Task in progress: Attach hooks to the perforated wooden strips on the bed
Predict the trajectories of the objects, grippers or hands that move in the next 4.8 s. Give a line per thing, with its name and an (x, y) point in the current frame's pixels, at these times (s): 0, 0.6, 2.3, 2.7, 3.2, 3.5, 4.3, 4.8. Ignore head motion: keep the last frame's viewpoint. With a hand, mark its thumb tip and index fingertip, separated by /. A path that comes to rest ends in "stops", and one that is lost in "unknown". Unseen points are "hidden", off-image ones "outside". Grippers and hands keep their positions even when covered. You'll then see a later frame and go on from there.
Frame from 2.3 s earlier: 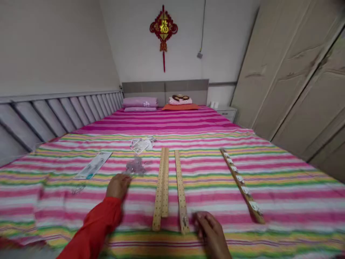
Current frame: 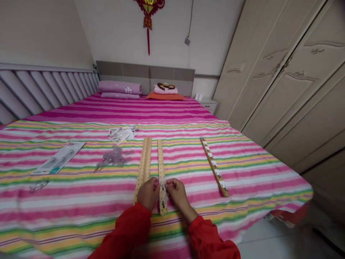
clear adhesive hook: hidden hidden (106, 169) (139, 173) (164, 173) (163, 175) (161, 171) (162, 171)
left hand: (158, 185)/(160, 183) (158, 184)/(162, 178) (105, 175)/(102, 174) (140, 178)/(138, 174) (162, 180)/(163, 176) (161, 174)/(160, 171) (159, 170)/(159, 169) (158, 170)/(159, 169)
right hand: (165, 184)/(166, 184) (165, 184)/(165, 179) (167, 182)/(166, 179) (167, 180)/(165, 181) (167, 177)/(166, 177) (166, 174)/(166, 176) (164, 171)/(164, 172) (164, 171)/(164, 171)

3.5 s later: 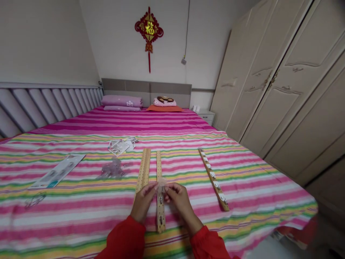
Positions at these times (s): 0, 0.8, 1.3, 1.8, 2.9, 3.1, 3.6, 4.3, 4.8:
clear adhesive hook: hidden hidden hidden hidden hidden hidden (113, 178) (142, 178) (157, 184)
left hand: (159, 187)/(158, 184) (157, 182)/(157, 181) (157, 183)/(158, 182) (157, 183)/(159, 179) (153, 184)/(154, 179) (124, 180)/(123, 179) (117, 180)/(114, 184) (139, 181)/(137, 176) (152, 181)/(154, 179)
right hand: (164, 187)/(165, 189) (163, 183)/(163, 185) (163, 184)/(163, 184) (163, 184)/(163, 180) (163, 183)/(163, 176) (165, 183)/(165, 178) (166, 183)/(165, 179) (166, 183)/(166, 180) (161, 183)/(159, 181)

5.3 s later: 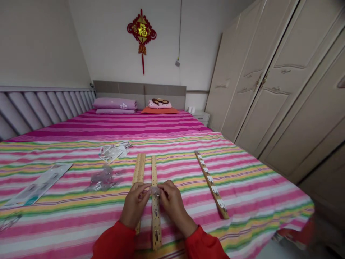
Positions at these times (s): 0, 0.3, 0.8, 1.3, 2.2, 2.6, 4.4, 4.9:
clear adhesive hook: (155, 191) (155, 188) (155, 187) (156, 181) (155, 179) (155, 180) stops
left hand: (153, 191)/(153, 185) (152, 190)/(152, 189) (154, 189)/(154, 187) (156, 177)/(153, 176) (152, 179)/(151, 177) (152, 180)/(153, 180) (153, 183)/(156, 181) (121, 184)/(122, 182)
right hand: (162, 190)/(155, 188) (162, 184)/(159, 183) (159, 185)/(158, 186) (158, 180)/(159, 180) (158, 181)/(158, 180) (157, 181)/(157, 180) (160, 179)/(158, 176) (162, 178)/(159, 179)

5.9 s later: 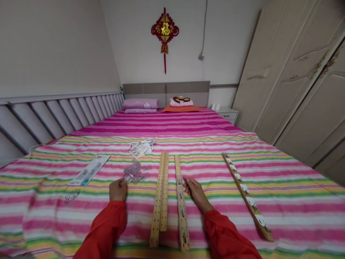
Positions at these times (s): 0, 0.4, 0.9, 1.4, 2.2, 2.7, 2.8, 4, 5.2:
clear adhesive hook: (124, 179) (124, 177) (160, 186) (189, 213) (179, 169) (179, 169) (178, 168) (178, 170) (179, 171)
left hand: (125, 181)/(126, 180) (124, 180)/(123, 178) (151, 194)/(157, 190) (177, 212)/(184, 216) (179, 169)/(177, 166) (176, 169)/(176, 168) (176, 170)/(176, 168) (176, 171)/(178, 168) (178, 175)/(180, 170)
right hand: (187, 178)/(183, 180) (187, 178)/(183, 180) (186, 181)/(183, 183) (188, 207)/(185, 210) (182, 167)/(183, 170) (180, 167)/(182, 169) (180, 167)/(182, 169) (179, 171)/(177, 166) (179, 175)/(179, 169)

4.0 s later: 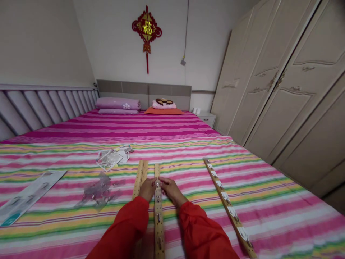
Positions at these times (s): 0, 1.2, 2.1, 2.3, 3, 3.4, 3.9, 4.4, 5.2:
left hand: (156, 184)/(158, 179) (158, 189)/(160, 182) (158, 201)/(163, 200) (160, 206)/(162, 198) (156, 208)/(161, 200) (155, 208)/(160, 199) (143, 223)/(149, 212) outside (149, 203)/(153, 196)
right hand: (158, 184)/(157, 178) (159, 190)/(159, 182) (160, 191)/(159, 181) (160, 191)/(159, 181) (161, 190)/(160, 183) (172, 189)/(174, 192) (173, 213)/(171, 214) unknown

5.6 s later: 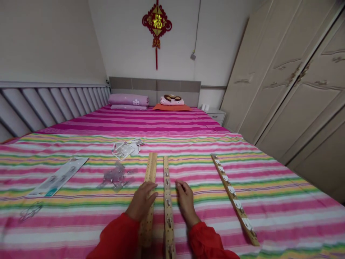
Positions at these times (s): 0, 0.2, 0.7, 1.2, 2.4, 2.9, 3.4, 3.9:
clear adhesive hook: hidden hidden (115, 185) (112, 190) (139, 192) (166, 195) (166, 168) (166, 161)
left hand: (155, 191)/(157, 185) (127, 191)/(126, 186) (124, 189)/(115, 182) (118, 190)/(110, 185) (136, 194)/(135, 193) (163, 202)/(160, 202) (165, 166)/(162, 166) (164, 161)/(163, 163)
right hand: (177, 183)/(175, 182) (177, 184)/(175, 185) (176, 184)/(175, 187) (176, 185)/(175, 187) (170, 194)/(170, 195) (168, 197)/(169, 200) (168, 165)/(169, 165) (169, 162)/(165, 162)

